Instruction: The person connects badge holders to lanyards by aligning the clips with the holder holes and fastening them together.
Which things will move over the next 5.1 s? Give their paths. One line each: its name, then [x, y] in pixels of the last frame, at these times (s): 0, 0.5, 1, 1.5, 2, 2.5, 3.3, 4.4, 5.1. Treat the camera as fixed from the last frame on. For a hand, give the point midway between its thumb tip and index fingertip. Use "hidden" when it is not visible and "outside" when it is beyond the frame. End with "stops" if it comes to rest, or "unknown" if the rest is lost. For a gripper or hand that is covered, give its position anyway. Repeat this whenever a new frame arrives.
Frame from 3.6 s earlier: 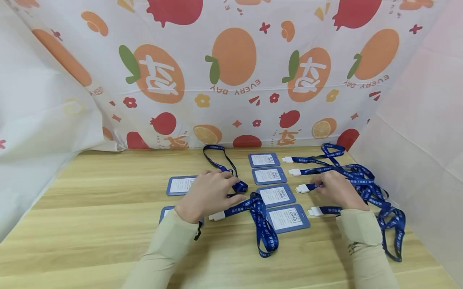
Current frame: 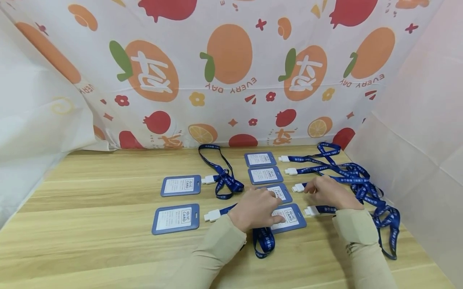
left hand: [271, 213] [271, 216] [271, 220] [268, 224] stops
right hand: [296, 197] [297, 202] [298, 211] stops

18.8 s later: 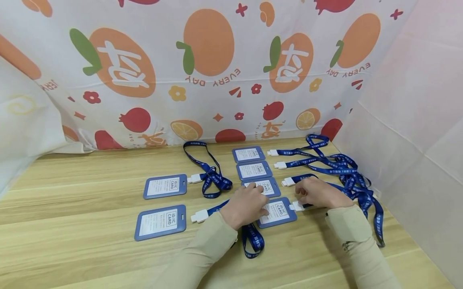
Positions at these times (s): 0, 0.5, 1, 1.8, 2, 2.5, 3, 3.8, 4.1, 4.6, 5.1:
left hand: [256, 210] [255, 203] [254, 200] [252, 195] [251, 195] [248, 193] [247, 193] [246, 194] stops
right hand: [285, 200] [282, 194] [283, 189] [281, 185] [281, 185] [280, 183] [279, 183] [277, 180] [276, 181] [276, 183] [274, 185]

